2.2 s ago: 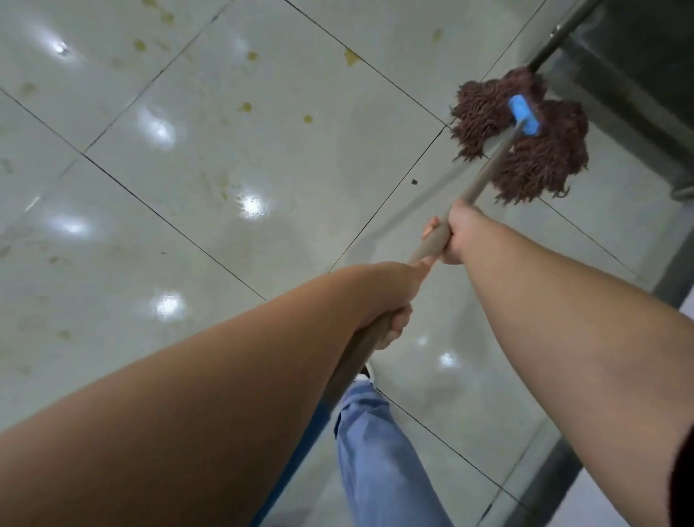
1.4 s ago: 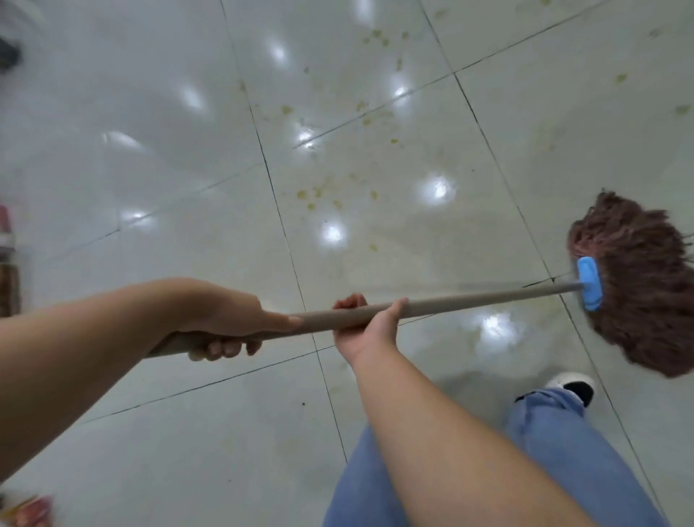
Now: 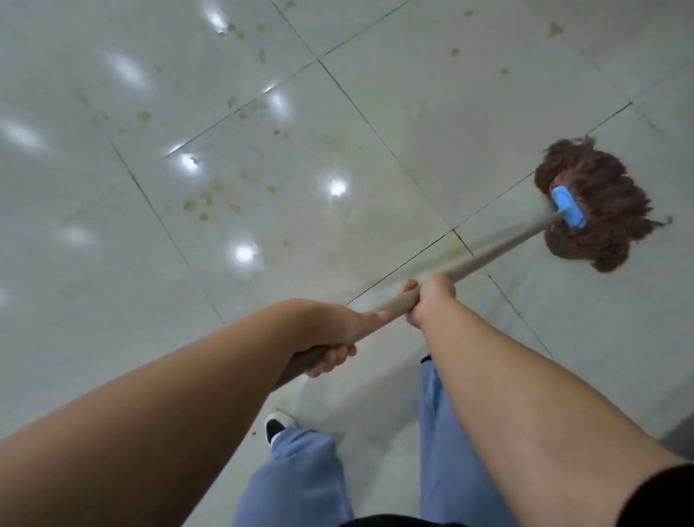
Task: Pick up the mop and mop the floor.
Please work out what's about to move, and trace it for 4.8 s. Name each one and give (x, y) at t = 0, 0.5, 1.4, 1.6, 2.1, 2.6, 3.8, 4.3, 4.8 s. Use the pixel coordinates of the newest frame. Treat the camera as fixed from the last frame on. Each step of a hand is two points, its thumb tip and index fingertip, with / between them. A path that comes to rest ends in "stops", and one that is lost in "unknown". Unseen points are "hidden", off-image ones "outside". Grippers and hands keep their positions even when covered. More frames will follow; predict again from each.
brown string mop with long handle: (566, 209) (266, 374) (635, 193) (606, 218) (257, 450) outside outside outside outside
left hand: (394, 311)/(347, 349) outside (551, 315)/(529, 360) (499, 347)/(474, 384) outside outside outside outside outside
right hand: (430, 275)/(417, 278) (179, 436)/(142, 461) (549, 264)/(543, 268) (515, 290)/(501, 288) (190, 479)/(197, 475) outside outside outside outside

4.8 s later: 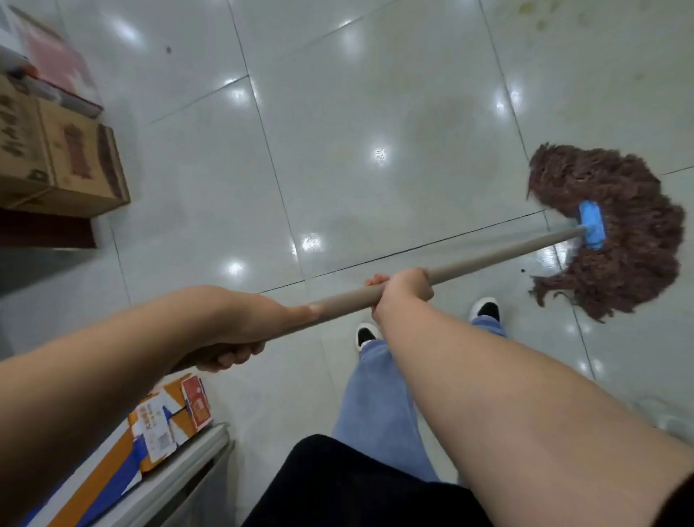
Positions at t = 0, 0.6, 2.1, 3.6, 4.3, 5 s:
brown string mop with long handle: (590, 226) outside outside outside outside outside
left hand: (321, 310)/(256, 352) (605, 242)/(549, 274) (518, 92)/(459, 128) outside outside outside
right hand: (417, 270)/(403, 275) (641, 214)/(626, 223) (578, 89)/(556, 96) outside outside outside

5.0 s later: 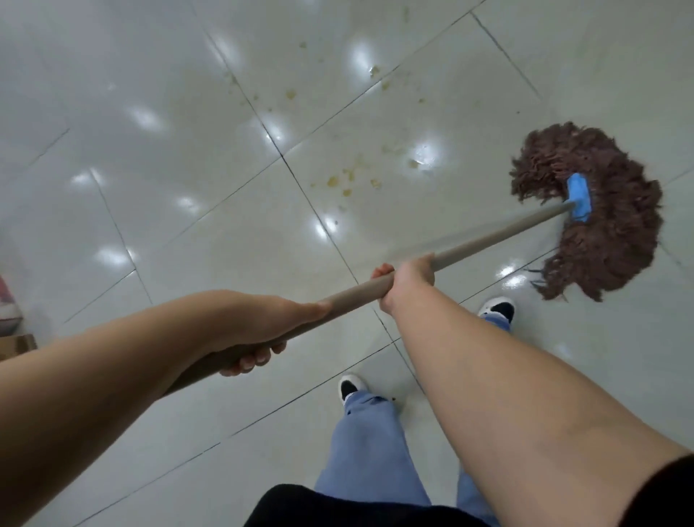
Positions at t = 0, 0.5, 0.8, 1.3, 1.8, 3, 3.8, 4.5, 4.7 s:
brown string mop with long handle: (577, 200) outside outside outside outside outside outside outside outside
left hand: (332, 309)/(273, 349) outside outside outside outside outside outside outside outside
right hand: (422, 250)/(395, 263) outside outside outside outside outside outside outside outside

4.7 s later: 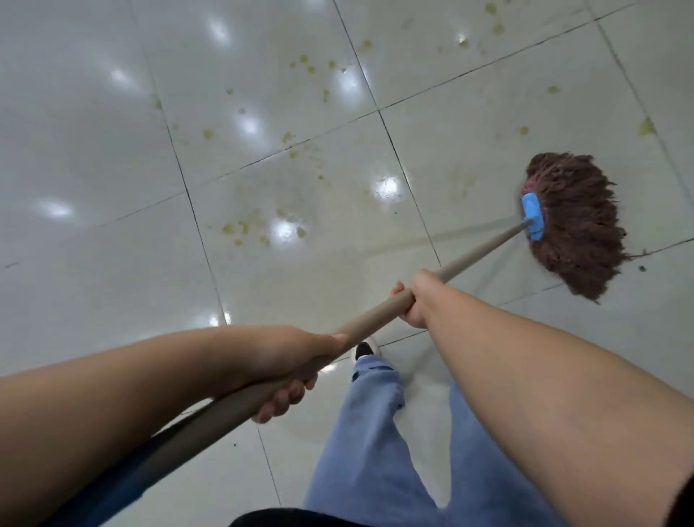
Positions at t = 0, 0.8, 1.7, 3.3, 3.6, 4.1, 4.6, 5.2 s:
brown string mop with long handle: (531, 218) outside outside outside outside outside (566, 49) (403, 99)
left hand: (352, 340)/(305, 381) outside outside (598, 210)/(569, 250) (623, 151)/(603, 178) outside (395, 131)/(355, 145) (211, 205)/(157, 222)
right hand: (411, 276)/(402, 282) (664, 152)/(654, 151) outside (561, 199)/(566, 190) (593, 157)/(601, 148) (680, 86)/(680, 80) (448, 145)/(444, 142) (301, 201)/(300, 203)

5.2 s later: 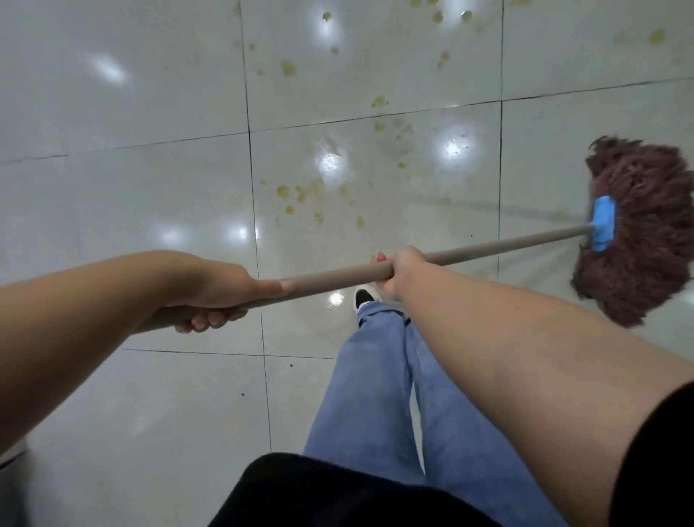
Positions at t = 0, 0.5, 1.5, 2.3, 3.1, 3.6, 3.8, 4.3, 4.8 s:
brown string mop with long handle: (601, 225) outside (170, 286) (382, 256) outside (8, 182) (105, 155) (40, 173) outside
left hand: (296, 290)/(232, 310) (612, 314)/(547, 342) outside (243, 306)/(189, 331) outside outside outside outside outside
right hand: (391, 256)/(387, 254) (640, 252)/(634, 262) (147, 280)/(123, 286) (344, 275)/(319, 277) outside (64, 207)/(29, 222) (140, 197)/(124, 202) (105, 195)/(96, 198) outside

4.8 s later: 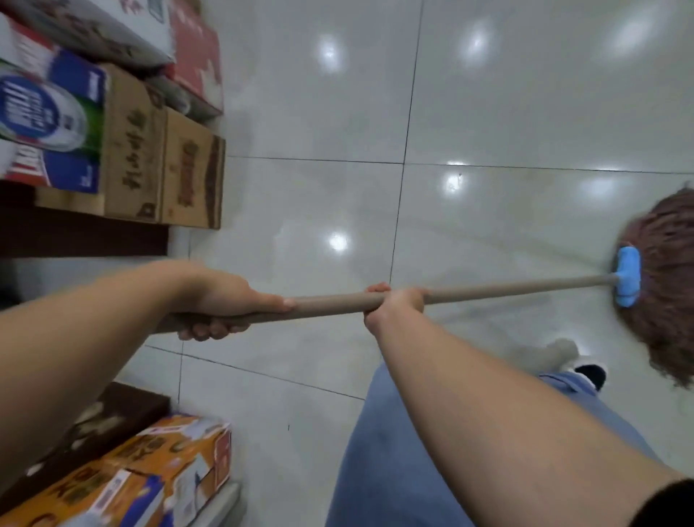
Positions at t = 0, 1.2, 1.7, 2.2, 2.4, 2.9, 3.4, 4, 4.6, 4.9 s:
brown string mop with long handle: (626, 277) outside (378, 147) (576, 88) outside outside outside hidden hidden hidden
left hand: (304, 311)/(236, 325) (530, 221)/(459, 234) (122, 164)/(28, 188) (280, 108)/(194, 119) (476, 56)/(395, 60) outside outside unknown
right hand: (422, 281)/(393, 285) (611, 227)/(590, 229) (298, 181)/(267, 180) (415, 143)/(388, 138) (555, 123)/(539, 115) outside outside outside outside outside

